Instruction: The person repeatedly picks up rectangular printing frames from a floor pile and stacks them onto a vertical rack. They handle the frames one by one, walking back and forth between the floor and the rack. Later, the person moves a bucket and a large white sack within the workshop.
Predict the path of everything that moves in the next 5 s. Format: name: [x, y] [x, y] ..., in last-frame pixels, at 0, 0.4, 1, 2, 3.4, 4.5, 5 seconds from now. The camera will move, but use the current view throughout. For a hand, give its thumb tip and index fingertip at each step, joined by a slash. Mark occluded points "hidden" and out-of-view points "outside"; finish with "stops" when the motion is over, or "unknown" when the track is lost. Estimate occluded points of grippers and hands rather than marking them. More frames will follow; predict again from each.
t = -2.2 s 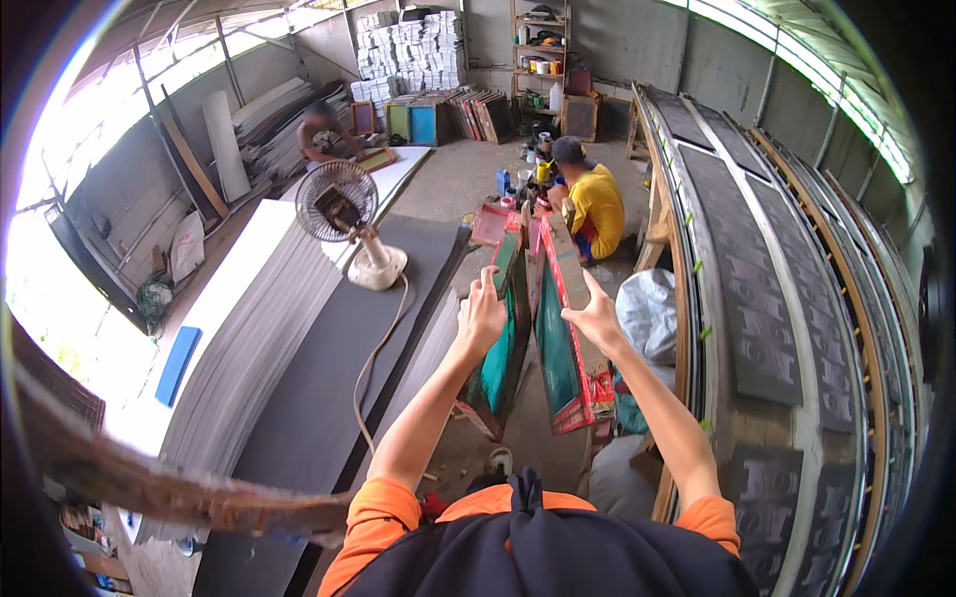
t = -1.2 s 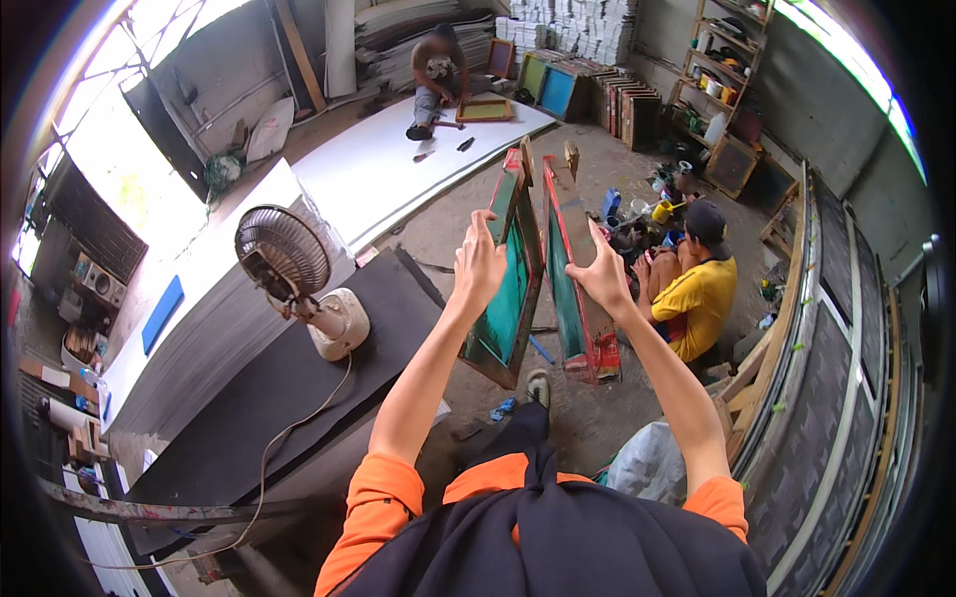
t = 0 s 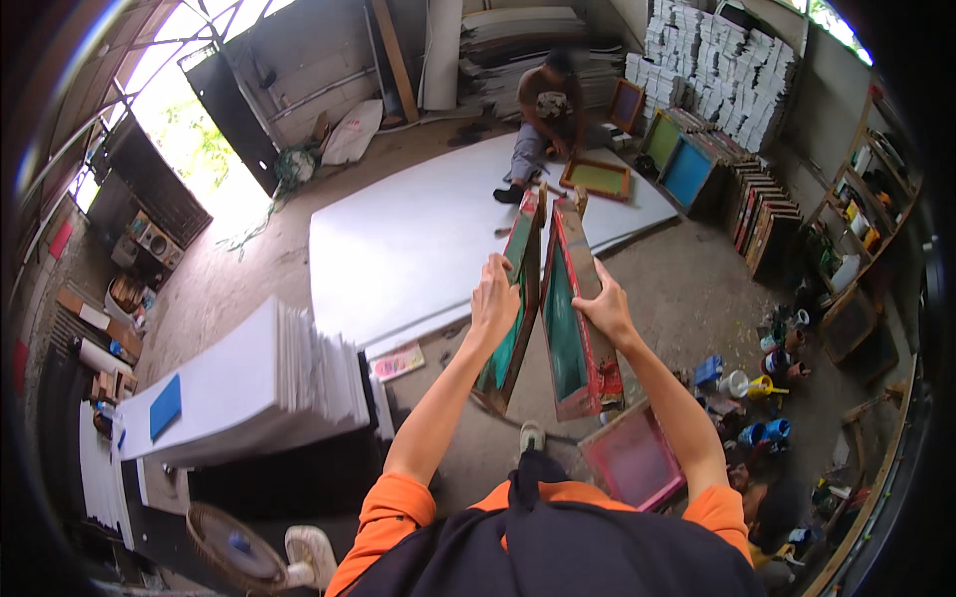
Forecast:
green-edged printing frame with green mesh: [514, 306] [572, 206] [660, 144] [737, 141] [737, 195] stops
red-taped wooden printing frame with dark green mesh: [575, 316] [622, 224] [691, 167] [747, 166] [732, 212] [736, 197] [732, 197]
left hand: [515, 286]/[504, 267] [576, 185]/[572, 167] [671, 135]/[670, 122] [739, 142]/[740, 135] [729, 191]/[732, 191] [729, 198]/[733, 188] [723, 196]/[726, 181]
right hand: [577, 300]/[602, 258] [626, 200]/[647, 180] [699, 151]/[724, 155] [752, 162]/[770, 172] [734, 208]/[736, 217] [741, 202]/[741, 198] [738, 204]/[739, 196]

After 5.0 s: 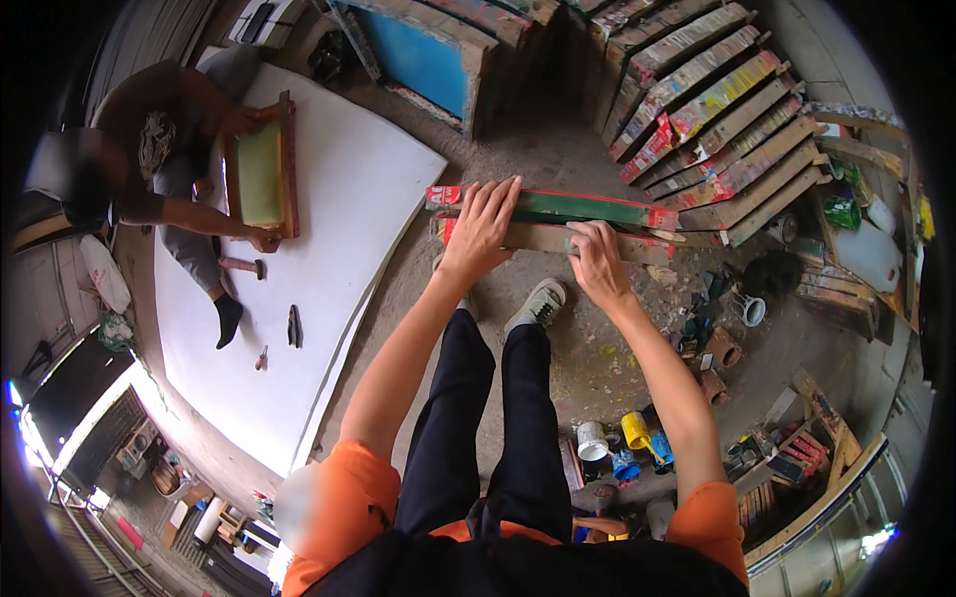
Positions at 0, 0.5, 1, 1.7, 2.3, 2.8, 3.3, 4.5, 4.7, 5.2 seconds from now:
green-edged printing frame with green mesh: [553, 207] [550, 185] [549, 198] [548, 203] [567, 131] [540, 97] [544, 93] [520, 92] [520, 92] hidden
red-taped wooden printing frame with dark green mesh: [550, 239] [558, 221] [545, 232] [542, 225] [551, 166] [533, 152] [540, 150] [517, 136] [517, 136] hidden
left hand: [512, 248]/[519, 180] [503, 207]/[517, 165] [497, 222]/[521, 172] [492, 225]/[516, 181] [493, 156]/[529, 102] [481, 126]/[510, 76] [483, 116]/[514, 73] [400, 371]/[333, 373] [415, 457]/[377, 473] [484, 508]/[494, 521]
right hand: [577, 250]/[576, 240] [590, 235]/[594, 220] [572, 245]/[578, 233] [585, 239]/[570, 179] [602, 185]/[595, 116] [575, 152]/[564, 90] [577, 150]/[565, 81] [589, 276]/[603, 233] [577, 343]/[577, 311] [349, 390]/[346, 376]

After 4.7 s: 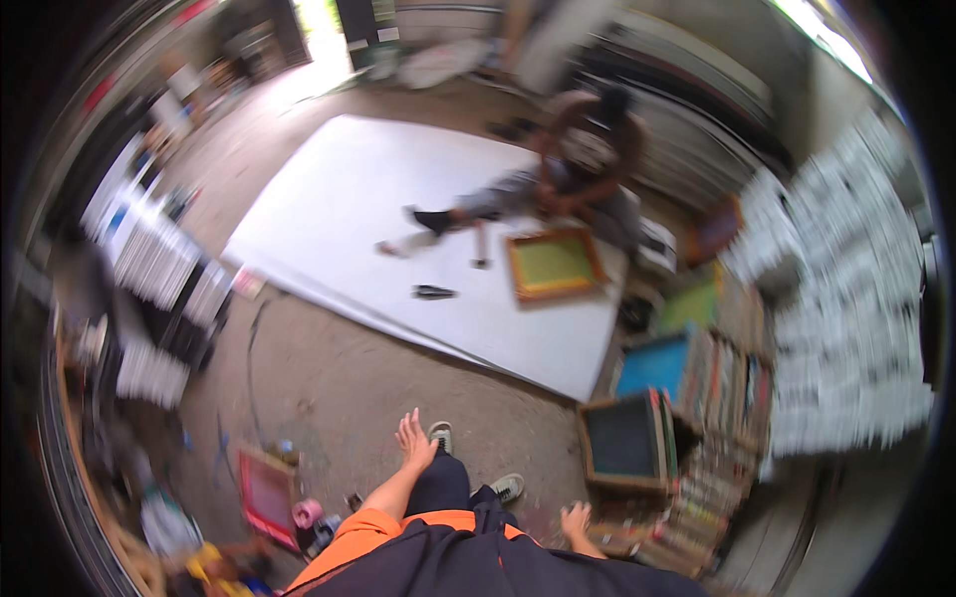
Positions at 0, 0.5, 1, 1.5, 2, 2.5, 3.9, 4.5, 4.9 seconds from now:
left hand: [437, 438]/[413, 407] [321, 496]/[300, 506] [274, 443]/[260, 458] [241, 445]/[238, 465] [186, 453]/[188, 456] [166, 487]/[168, 489] [105, 436]/[107, 436] [96, 393]/[97, 394] [85, 358]/[85, 359]
right hand: [561, 510]/[576, 502] [459, 372]/[466, 368] [341, 314]/[348, 312] [224, 320]/[229, 319] [178, 378]/[181, 376] [149, 433]/[151, 432] [115, 390]/[118, 390] [119, 353]/[121, 354] [117, 338]/[119, 340]

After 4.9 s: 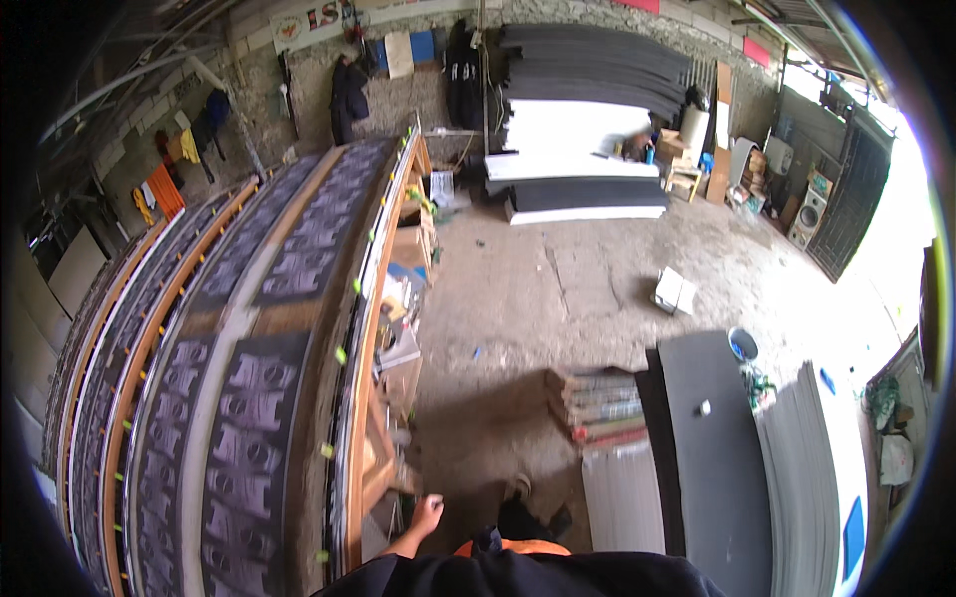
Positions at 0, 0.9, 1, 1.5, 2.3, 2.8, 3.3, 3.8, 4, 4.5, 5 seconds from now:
dark wooden printing frame with black mesh: [592, 382] [592, 382] [592, 382] [592, 382] [592, 382] [592, 382] [592, 382] [593, 340] [595, 332] [600, 286] [546, 288]
paint-stained printing frame with teal patterned mesh: [597, 396] [597, 396] [597, 396] [597, 396] [597, 396] [597, 396] [597, 396] [602, 346] [605, 338] [587, 277] [523, 284]
left hand: [443, 504]/[439, 498] [437, 331]/[435, 330] [455, 309]/[454, 307] [487, 256]/[488, 257] [619, 274]/[622, 280] [618, 355]/[623, 361] [615, 387]/[612, 389] [606, 329]/[611, 333] [606, 320]/[611, 326] [606, 261]/[618, 277] [550, 264]/[556, 283]
right hand: [576, 553]/[573, 553] [559, 386]/[559, 388] [556, 381]/[556, 382] [566, 329]/[568, 334] [468, 307]/[468, 308] [553, 367]/[558, 374] [591, 395]/[594, 408] [590, 333]/[590, 347] [590, 325]/[592, 335] [567, 256]/[564, 263] [513, 263]/[498, 268]

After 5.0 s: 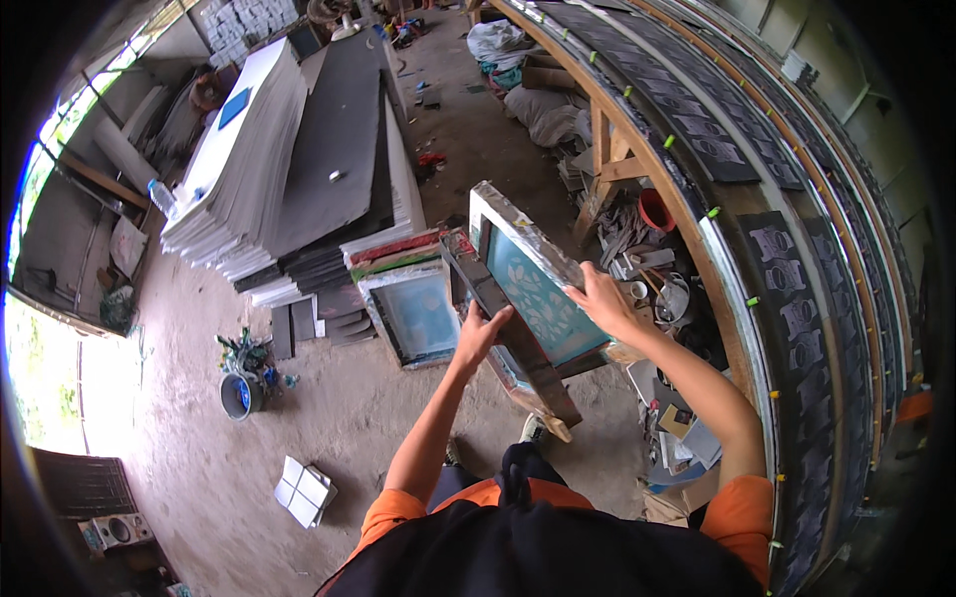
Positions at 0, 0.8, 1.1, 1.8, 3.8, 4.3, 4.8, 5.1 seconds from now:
dark wooden printing frame with black mesh: [505, 343] [515, 176] [491, 108] [450, 30] [349, 4] [317, 14] [294, 20] [292, 18]
paint-stained printing frame with teal patterned mesh: [544, 287] [549, 138] [517, 76] [474, 16] outside [318, 7] [299, 12] [297, 10]
left hand: [509, 308]/[496, 300] [527, 137]/[504, 138] [502, 69]/[480, 75] [458, 6]/[448, 11] outside/[339, 2] [315, 5]/[309, 13] [294, 10]/[288, 19] [291, 10]/[287, 17]
right hand: [568, 289]/[585, 277] [565, 134]/[575, 128] [530, 71]/[541, 67] [483, 12]/[490, 9] outside [324, 0]/[322, 0] [304, 7]/[303, 6] [301, 7]/[301, 5]

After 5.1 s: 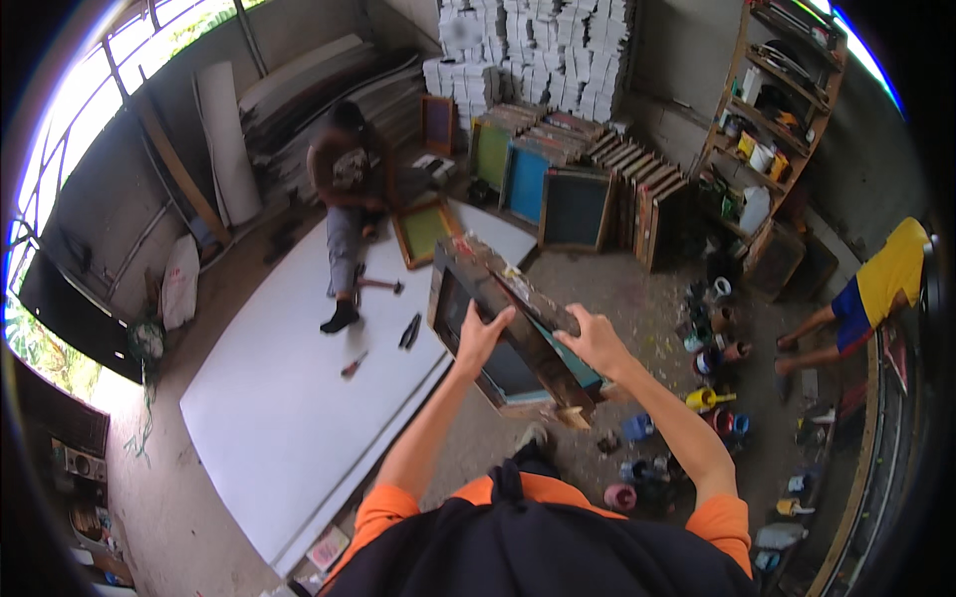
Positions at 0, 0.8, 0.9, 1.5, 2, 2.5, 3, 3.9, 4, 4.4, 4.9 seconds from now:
dark wooden printing frame with black mesh: [497, 336] [569, 221] [570, 221] [573, 247] [570, 249] [569, 238] [568, 233] [565, 222] stops
paint-stained printing frame with teal patterned mesh: [541, 321] [584, 209] [582, 207] [573, 225] [570, 233] [567, 227] [565, 224] [568, 214] stops
left hand: [513, 308]/[489, 297] [572, 178]/[559, 190] [565, 176]/[553, 192] [563, 207]/[559, 222] [560, 210]/[556, 228] [563, 201]/[565, 213] [561, 198]/[563, 209] [565, 196]/[550, 199] [567, 191]/[552, 190] [585, 245]/[569, 246] [606, 353]/[604, 371]
right hand: [559, 334]/[571, 309] [602, 187]/[605, 177] [601, 181]/[602, 173] [597, 196]/[594, 188] [591, 204]/[587, 197] [590, 199]/[585, 192] [589, 195]/[585, 189] [590, 199]/[585, 183] [594, 196]/[589, 181] [631, 240]/[628, 241] [580, 242]/[577, 242]

